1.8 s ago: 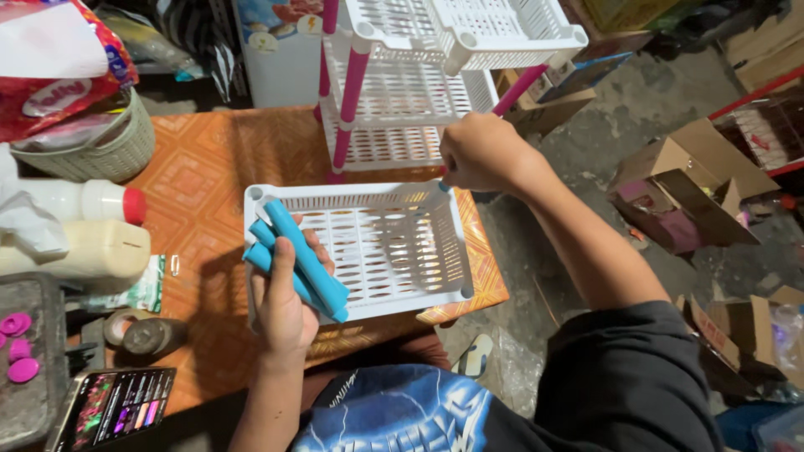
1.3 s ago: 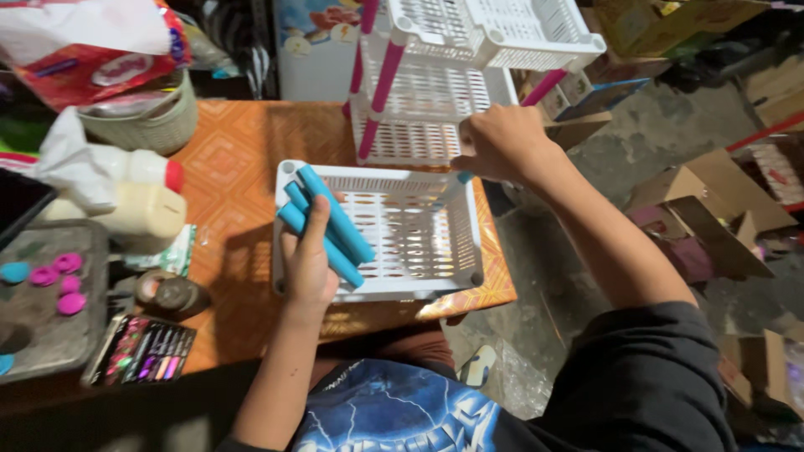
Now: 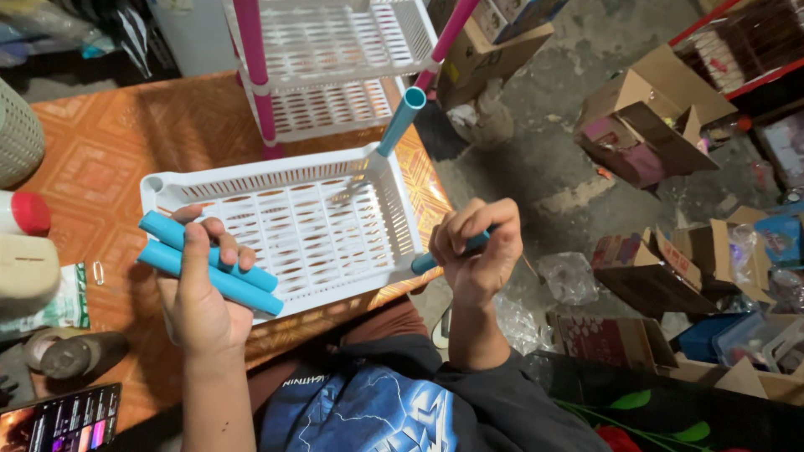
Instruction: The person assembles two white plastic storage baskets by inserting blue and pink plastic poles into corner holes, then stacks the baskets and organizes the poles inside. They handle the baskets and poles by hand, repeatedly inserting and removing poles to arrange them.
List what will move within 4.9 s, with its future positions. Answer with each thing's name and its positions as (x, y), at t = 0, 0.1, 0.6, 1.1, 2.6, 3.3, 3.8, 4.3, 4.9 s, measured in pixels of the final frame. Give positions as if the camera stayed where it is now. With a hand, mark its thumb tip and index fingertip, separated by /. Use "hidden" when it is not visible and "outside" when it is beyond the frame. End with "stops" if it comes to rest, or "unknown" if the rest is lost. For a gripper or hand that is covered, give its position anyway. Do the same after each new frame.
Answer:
blue plastic pole: (452, 251) (450, 257) (438, 279) (423, 274) stops
blue plastic pole: (209, 252) (206, 255) (207, 263) (224, 262) (128, 165) (141, 172) (112, 159) (106, 171) (106, 171)
blue plastic pole: (211, 279) (207, 282) (207, 292) (242, 278) (78, 346) (73, 333) (133, 302) (154, 288) (216, 312)
left hand: (190, 229)/(193, 210) (187, 232)/(190, 212) (184, 245)/(186, 223) (182, 248)/(203, 226) outside/(37, 352) (10, 414)/outside (89, 337)/(120, 299) (61, 365)/(95, 308) (120, 365)/(130, 347)
right hand: (512, 233)/(472, 231) (508, 250)/(466, 247) (471, 268)/(451, 285) (469, 233)/(461, 210) (92, 98)/(112, 150) (106, 117)/(148, 167) (89, 96)/(67, 104) (227, 296)/(215, 277) (204, 270)/(179, 274)

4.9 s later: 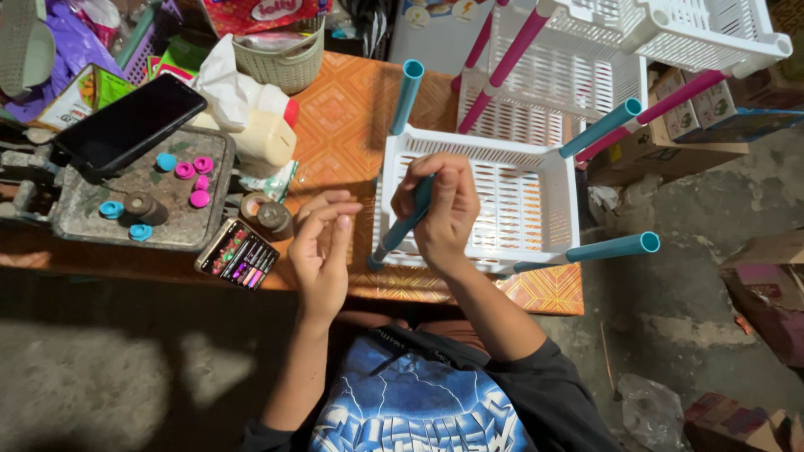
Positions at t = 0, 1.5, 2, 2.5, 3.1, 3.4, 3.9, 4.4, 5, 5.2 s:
blue plastic pole: (406, 221) (396, 236) (412, 219) (394, 212) (394, 212) (394, 212) (394, 212) (394, 212) hidden hidden
white plastic basket: (703, 25) (703, 25) outside outside (607, 102) (627, 57) (591, 94) (558, 120) (542, 155) (536, 162)
left hand: (346, 218)/(355, 211) (438, 213)/(452, 192) (439, 218)/(451, 188) (417, 192)/(429, 161) (378, 115)/(398, 19) (397, 33)/outside (385, 106)/(403, 55) (398, 193)/(414, 176) (423, 225)/(410, 209) (415, 232)/(402, 214)
right hand: (449, 174)/(424, 173) (414, 247)/(407, 218) (643, 66)/(681, 22) outside outside/(779, 137) outside (793, 125)/(762, 126) (719, 205)/(719, 172) (680, 250)/(682, 219) (675, 266)/(679, 230)

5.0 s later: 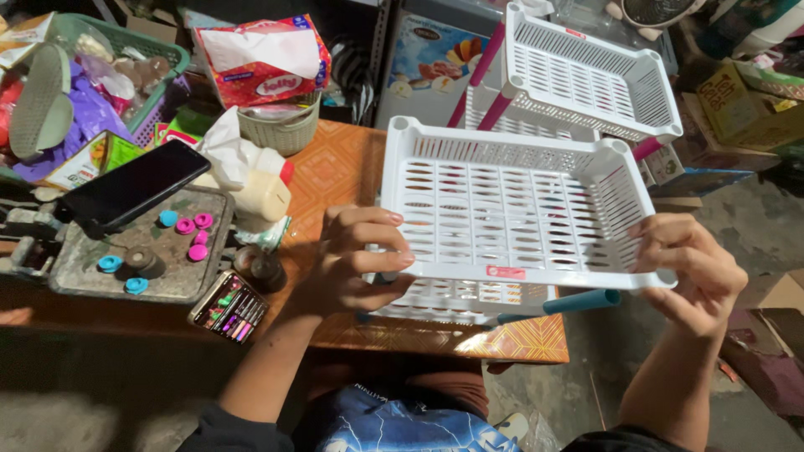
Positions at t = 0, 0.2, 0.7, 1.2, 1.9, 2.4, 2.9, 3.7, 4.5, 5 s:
blue plastic pole: hidden hidden hidden hidden hidden hidden hidden hidden (493, 331) (473, 328)
white plastic basket: (515, 211) (511, 216) (507, 222) (516, 219) (539, 219) (536, 220) (533, 226) (500, 199) (385, 194) (396, 213)
white basket rack with blue legs: (462, 291) (462, 291) (462, 291) (462, 291) hidden hidden hidden (490, 243) (410, 242) (400, 241)
left hand: (416, 277)/(404, 261) (409, 283)/(397, 266) (399, 280)/(384, 255) (412, 281)/(387, 253) (414, 292)/(382, 254) (412, 293)/(380, 260) (390, 312)/(372, 272) (384, 112)/(396, 91) (378, 369)/(397, 346) (409, 320)/(391, 291)
right hand: (647, 291)/(644, 263) (645, 305)/(643, 273) (633, 316)/(637, 281) (623, 342)/(620, 302) (591, 330)/(647, 307) (632, 342)/(629, 308) (663, 345)/(614, 333) (452, 324)/(455, 309) (465, 348)/(482, 336) (467, 348)/(478, 332)

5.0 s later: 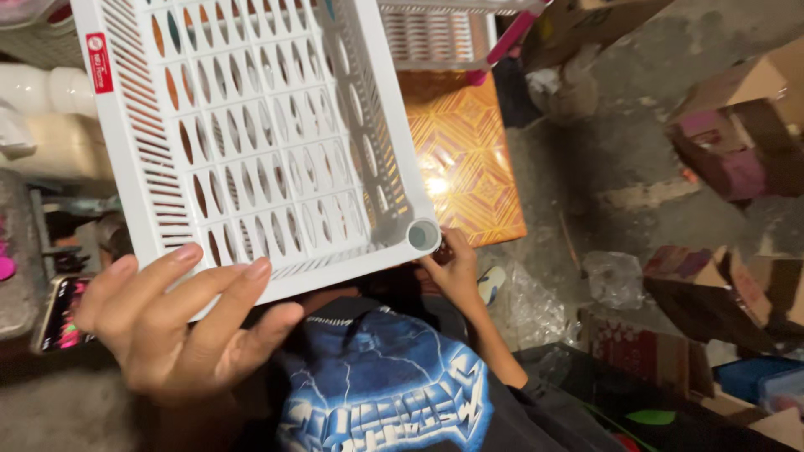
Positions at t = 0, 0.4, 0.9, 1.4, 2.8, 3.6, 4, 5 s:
blue plastic pole: (420, 230) (390, 242) (351, 248) (334, 247) (334, 288) (331, 285) (346, 214) (387, 129)
blue plastic pole: hidden hidden hidden hidden hidden (90, 294) (149, 230) (220, 170)
white plastic basket: (258, 132) (223, 122) (212, 119) (189, 122) (174, 124) (155, 116) (210, 54) outside
white basket rack with blue legs: (308, 147) (289, 154) (258, 166) (245, 162) (248, 255) (237, 250) (266, 193) (298, 138)
white basket rack with pink poles: (446, 31) (446, 31) (446, 31) (446, 31) (446, 31) (446, 31) outside (516, 145)
white plastic basket: outside outside outside outside outside outside outside (626, 41)
pink plastic pole: (515, 33) (515, 33) (515, 33) (515, 33) (515, 33) (515, 33) outside (677, 160)
left hand: (300, 298)/(265, 266) (209, 299)/(191, 264) (194, 316)/(173, 259) (129, 274)/(136, 251) (133, 268)/(145, 250) (144, 298)/outside (232, 251)/(183, 206) (270, 191)/(249, 184)
right hand: (418, 248)/(428, 230) (394, 250)/(396, 228) (371, 254)/(372, 234) (348, 255)/(346, 235) outside outside (445, 2)/outside (547, 172)/(554, 163)

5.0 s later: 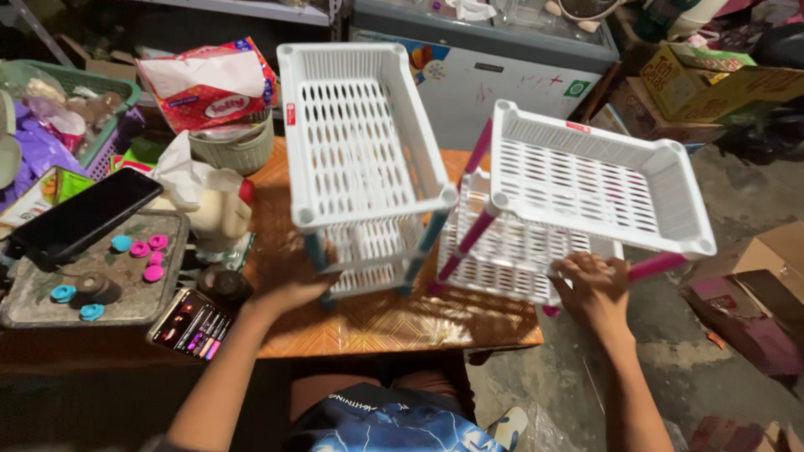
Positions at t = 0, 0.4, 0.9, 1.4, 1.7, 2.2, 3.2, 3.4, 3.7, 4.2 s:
blue plastic pole: (431, 234) (463, 163) (473, 156) hidden hidden hidden hidden hidden hidden hidden
blue plastic pole: (314, 249) (382, 206) (404, 208) (444, 144) (443, 129) stops
blue plastic pole: (288, 107) (289, 85) (292, 100) (288, 103) (280, 105) stops
white plastic basket: (357, 136) (375, 94) (381, 97) (376, 61) (365, 71) stops
white basket rack with blue legs: (367, 236) (367, 187) (375, 188) (366, 148) (352, 127) stops
white basket rack with pink poles: (528, 251) (556, 284) (556, 297) (543, 297) (478, 280) (386, 289) stops
white plastic basket: (593, 183) (627, 212) (643, 232) (632, 233) (549, 207) (404, 199) (339, 215) (345, 211) (361, 203) (389, 199)
pink plastic pole: (655, 266) (703, 301) (712, 327) (702, 329) (625, 289) (504, 262) (501, 271) stops
left hand: (341, 270)/(327, 264) (399, 234)/(385, 213) (372, 221)/(387, 204) (412, 175)/(406, 160) (404, 165)/(406, 134) (297, 290)/(271, 215) (321, 291)/(308, 282) (320, 289)/(308, 285) (331, 288)/(319, 288) (324, 292)/(316, 288)
right hand: (554, 273)/(559, 266) (587, 304)/(590, 296) (590, 324)/(592, 318) (580, 333)/(584, 323) (520, 310)/(523, 299) (422, 290)/(418, 288) (313, 284)/(299, 252) (317, 282)/(321, 259) (325, 265)/(337, 247) (491, 235)/(520, 199)

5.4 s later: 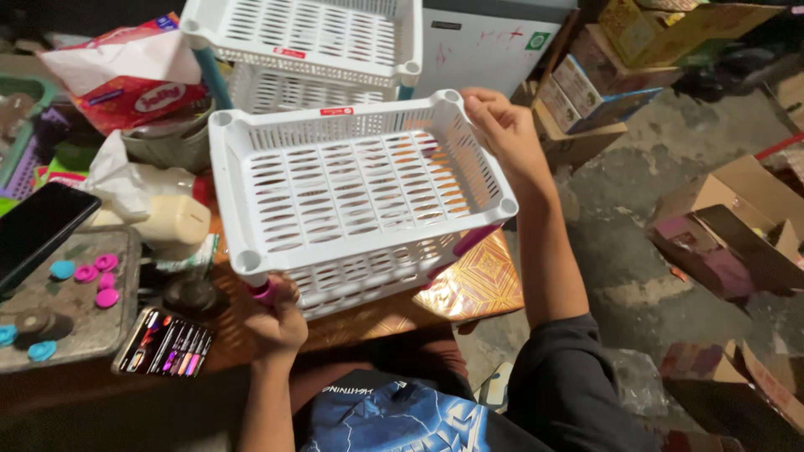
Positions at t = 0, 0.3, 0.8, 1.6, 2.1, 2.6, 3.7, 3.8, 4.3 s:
white basket rack with pink poles: (364, 270) (364, 270) (364, 270) (364, 270) (364, 270) (364, 270) (334, 248) (334, 250) (313, 271)
white plastic basket: (358, 182) (361, 183) (364, 179) (378, 178) (465, 96) (520, 215) (470, 220) stops
pink plastic pole: (476, 237) (476, 237) (476, 237) (476, 237) (476, 237) (476, 237) (472, 269) (468, 277) (509, 186)
left hand: (287, 283)/(285, 292) (286, 280)/(281, 283) (274, 288)/(277, 283) (214, 142)/(243, 125) (210, 142)/(205, 106) (372, 354)/(368, 348) (419, 292)/(429, 224) (401, 296)/(429, 233) (422, 310)/(422, 253)
right hand: (472, 104)/(460, 119) (454, 107)/(452, 118) (464, 86)/(448, 96) (469, 97)/(455, 115) (587, 76)/(565, 67) (585, 261)/(568, 263) (444, 271)/(452, 253) (445, 263)/(448, 274) (508, 164)/(505, 162)

